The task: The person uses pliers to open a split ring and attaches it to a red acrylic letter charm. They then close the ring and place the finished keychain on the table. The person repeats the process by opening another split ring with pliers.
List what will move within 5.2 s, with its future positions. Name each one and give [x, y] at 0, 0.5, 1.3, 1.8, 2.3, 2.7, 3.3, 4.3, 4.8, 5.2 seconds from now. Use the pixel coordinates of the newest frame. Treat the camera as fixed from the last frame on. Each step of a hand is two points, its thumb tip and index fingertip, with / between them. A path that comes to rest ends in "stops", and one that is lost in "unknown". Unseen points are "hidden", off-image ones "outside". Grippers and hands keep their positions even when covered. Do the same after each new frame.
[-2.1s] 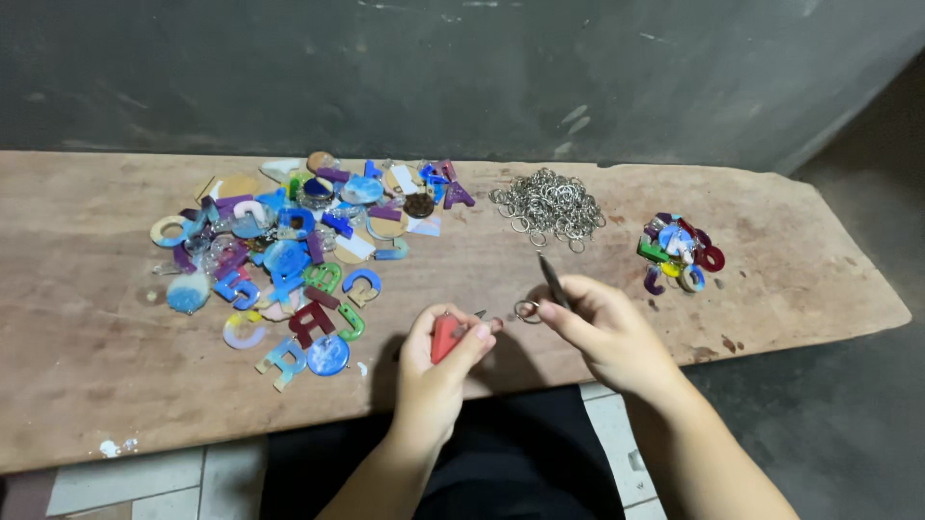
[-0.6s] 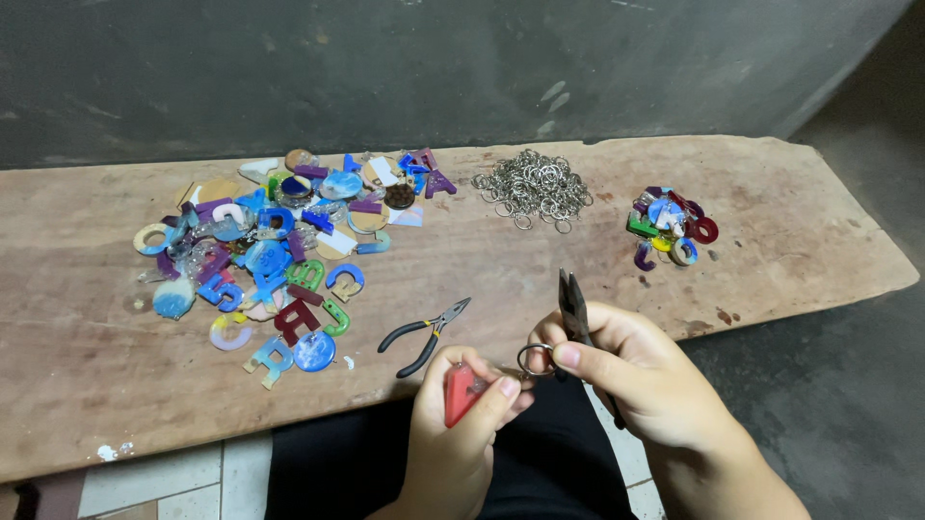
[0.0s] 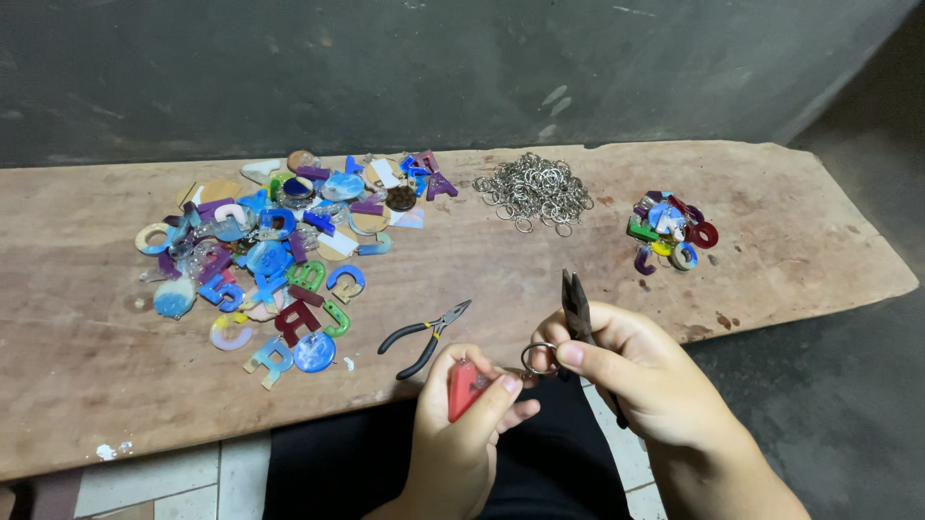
black and yellow needle-nose pliers: [577, 315] [571, 302] [536, 281] [540, 282] [530, 282] [534, 277] [541, 277] [513, 280] [520, 282] [521, 294]
red acrylic letter charm: [465, 390] [456, 354] [450, 284] [453, 286] [449, 287] [450, 285] [446, 285] [426, 285] [438, 284] [441, 279]
metal split ring with chain: [539, 360] [536, 343] [494, 257] [499, 271] [493, 268] [493, 267] [493, 283] [472, 266] [485, 267] [480, 289]
left hand: [514, 378]/[492, 373] [499, 340]/[481, 338] [485, 257]/[464, 259] [487, 259]/[466, 263] [481, 263]/[460, 264] [482, 263]/[462, 262] [487, 269]/[464, 267] [471, 261]/[441, 270] [482, 264]/[452, 270] [417, 268]/[447, 271]
right hand: [558, 350]/[556, 356] [553, 337]/[543, 338] [533, 300]/[522, 285] [540, 305]/[526, 296] [534, 303]/[532, 313] [537, 297]/[540, 305] [541, 285]/[539, 272] [511, 292]/[508, 277] [515, 296]/[510, 285] [520, 307]/[513, 295]

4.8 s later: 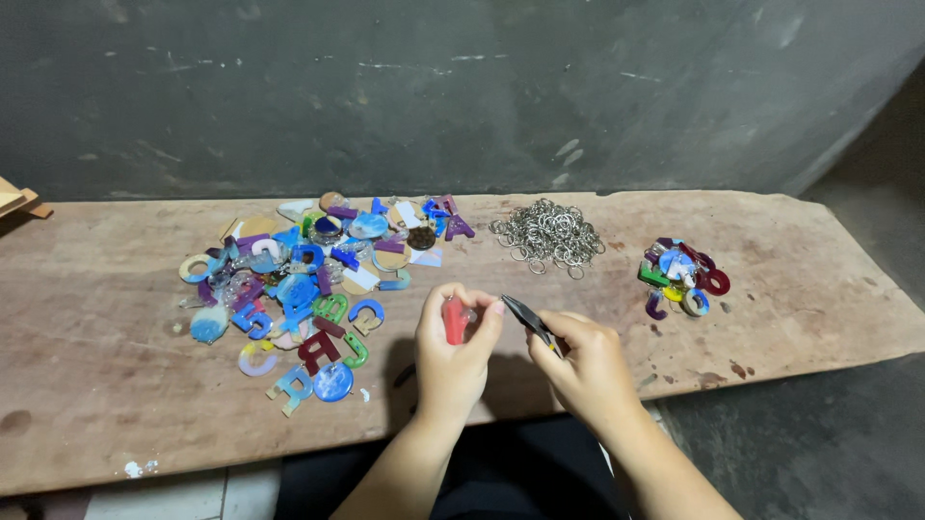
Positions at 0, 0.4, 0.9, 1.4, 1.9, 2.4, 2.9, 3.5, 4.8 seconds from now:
black and yellow needle-nose pliers: [533, 322] [534, 334] [533, 353] [535, 346] [538, 341] [509, 277] [483, 273] [487, 283] [480, 295]
red acrylic letter charm: [455, 321] [458, 316] [471, 349] [476, 338] [479, 337] [471, 266] [448, 258] [449, 271] [435, 281]
metal split ring with chain: [500, 306] [495, 327] [497, 340] [500, 332] [500, 326] [485, 261] [468, 252] hidden hidden
left hand: [497, 304]/[470, 308] [437, 305]/[464, 309] [481, 344]/[480, 328] [489, 339]/[482, 317] [495, 332]/[485, 318] [486, 270]/[472, 255] [460, 260]/[460, 244] [463, 273]/[464, 247] [459, 285]/[451, 276]
right hand: [528, 335]/[523, 325] [533, 346]/[526, 334] [532, 369]/[524, 365] [537, 364]/[529, 362] [536, 357]/[528, 345] [509, 297]/[501, 290] [484, 286]/[483, 274] [487, 293]/[485, 285] [475, 303]/[472, 292]

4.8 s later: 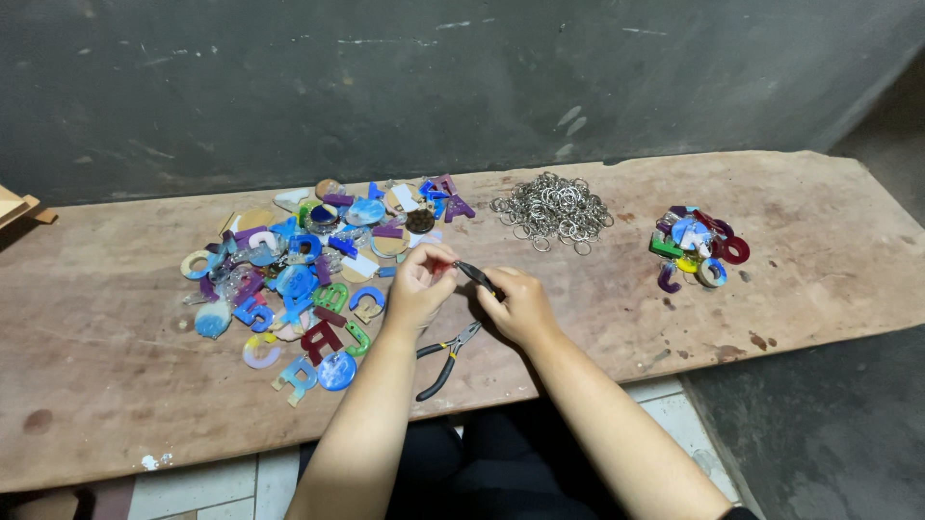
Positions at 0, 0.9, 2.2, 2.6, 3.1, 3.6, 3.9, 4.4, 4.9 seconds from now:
black and yellow needle-nose pliers: [481, 279] [482, 272] [504, 278] [505, 275] [512, 267] [510, 269] [510, 271] [509, 270] [502, 279]
red acrylic letter charm: [435, 267] hidden hidden hidden [487, 282] [488, 279] [485, 283] [478, 285] [480, 309]
left hand: [459, 270]/[450, 262] [458, 259]/[454, 256] [479, 266]/[481, 268] [484, 270]/[488, 271] [478, 272]/[480, 264] [493, 278]/[487, 270] [495, 287]/[486, 266] [490, 287]/[483, 265] [482, 285]/[482, 271]
right hand: [477, 288]/[473, 277] [480, 283]/[478, 272] [486, 279]/[488, 263] [487, 278]/[489, 261] [492, 269]/[494, 261] [491, 273]/[492, 265] [491, 274]/[491, 267] [488, 277]/[488, 274] [482, 286]/[484, 281]

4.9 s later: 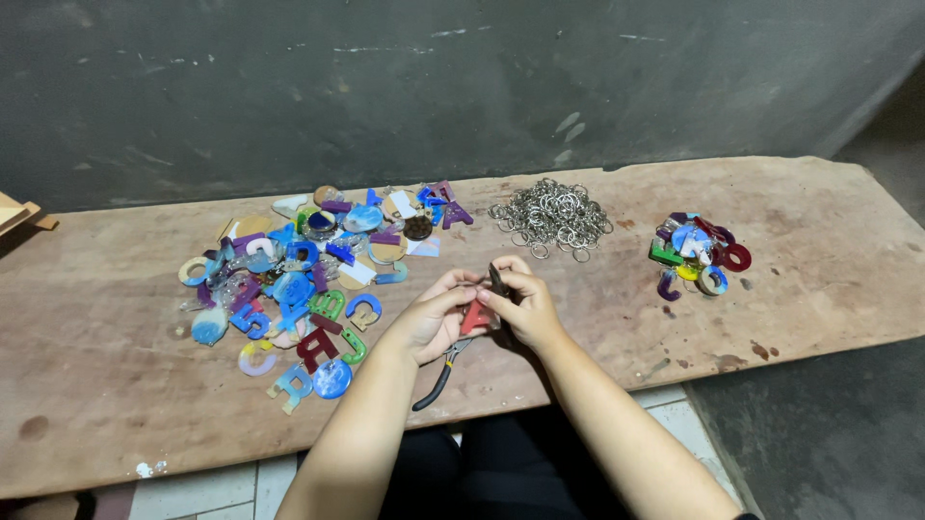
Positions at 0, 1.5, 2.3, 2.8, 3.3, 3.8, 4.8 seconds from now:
black and yellow needle-nose pliers: [499, 286] [544, 349] [551, 330] [532, 378] [529, 403] [539, 422] [543, 424]
red acrylic letter charm: [477, 316] [478, 333] [471, 343] [467, 375] [470, 411] [476, 431] [481, 430]
left hand: [478, 292]/[479, 278] [472, 306]/[448, 302] [465, 318]/[442, 316] [483, 353]/[453, 355] [488, 384]/[452, 397] [498, 414]/[473, 416] [511, 413]/[486, 420]
right hand: [478, 294]/[480, 289] [548, 373]/[514, 357] [556, 369]/[515, 327] [536, 411]/[515, 339] [536, 434]/[511, 353] [544, 436]/[525, 367] [544, 435]/[526, 395]

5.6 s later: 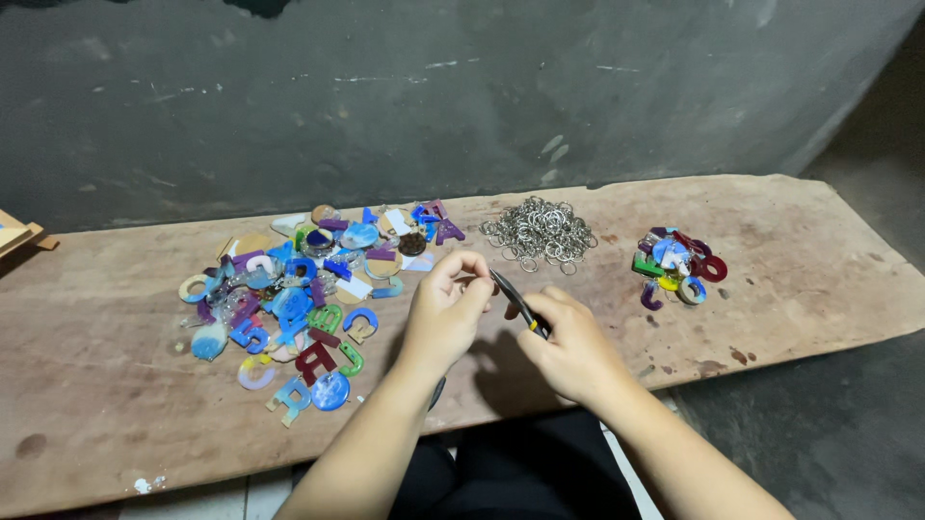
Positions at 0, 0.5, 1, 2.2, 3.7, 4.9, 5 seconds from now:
black and yellow needle-nose pliers: [520, 305] [544, 312] [547, 320] [566, 339] [569, 363] [573, 378] [574, 379]
red acrylic letter charm: [485, 354] [489, 324] [496, 339] [491, 370] [489, 401] [487, 412] [488, 413]
left hand: [487, 284]/[486, 277] [497, 297]/[498, 296] [505, 315]/[507, 309] [514, 336]/[514, 340] [522, 379]/[510, 342] [511, 383]/[505, 367] [511, 384]/[505, 368]
right hand: [521, 332]/[517, 322] [550, 345]/[529, 300] [553, 344]/[539, 289] [574, 343]/[560, 304] [583, 367]/[572, 355] [596, 396]/[573, 381] [591, 398]/[570, 379]

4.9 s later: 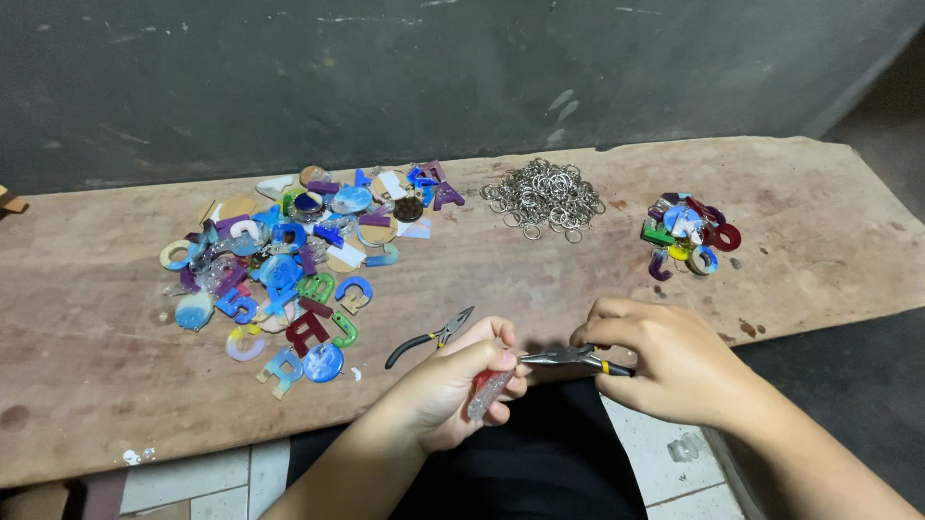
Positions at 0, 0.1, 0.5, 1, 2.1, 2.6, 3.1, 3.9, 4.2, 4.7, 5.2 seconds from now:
black and yellow needle-nose pliers: [578, 355] [579, 357] [578, 359] [576, 385] [575, 395] [557, 396] [539, 382] [557, 388] [564, 394] [565, 394] [569, 400]
red acrylic letter charm: [487, 390] [488, 391] [486, 393] [482, 395] [516, 403] [498, 415] [512, 410] [499, 421] [509, 427] [478, 415] [479, 420]
metal split ring with chain: hidden hidden hidden hidden [516, 390] hidden hidden [510, 397] [518, 405] [489, 395] [491, 402]
left hand: [513, 361]/[507, 343] [513, 362]/[507, 345] [516, 363]/[505, 350] [511, 370]/[479, 354] [532, 404]/[523, 367] [532, 410]/[532, 401] [525, 383]/[524, 377] [507, 395]/[500, 390] [512, 411]/[512, 396] [513, 404]/[507, 395] [515, 412]/[508, 406]
right hand: [603, 374]/[578, 358] [597, 377]/[575, 356] [599, 374]/[574, 359] [579, 409]/[559, 375] [547, 399]/[550, 405] [551, 407]/[547, 398] [537, 395]/[531, 382] [568, 399]/[542, 361] [576, 403]/[548, 359] [571, 403]/[544, 343] [581, 408]/[542, 358]

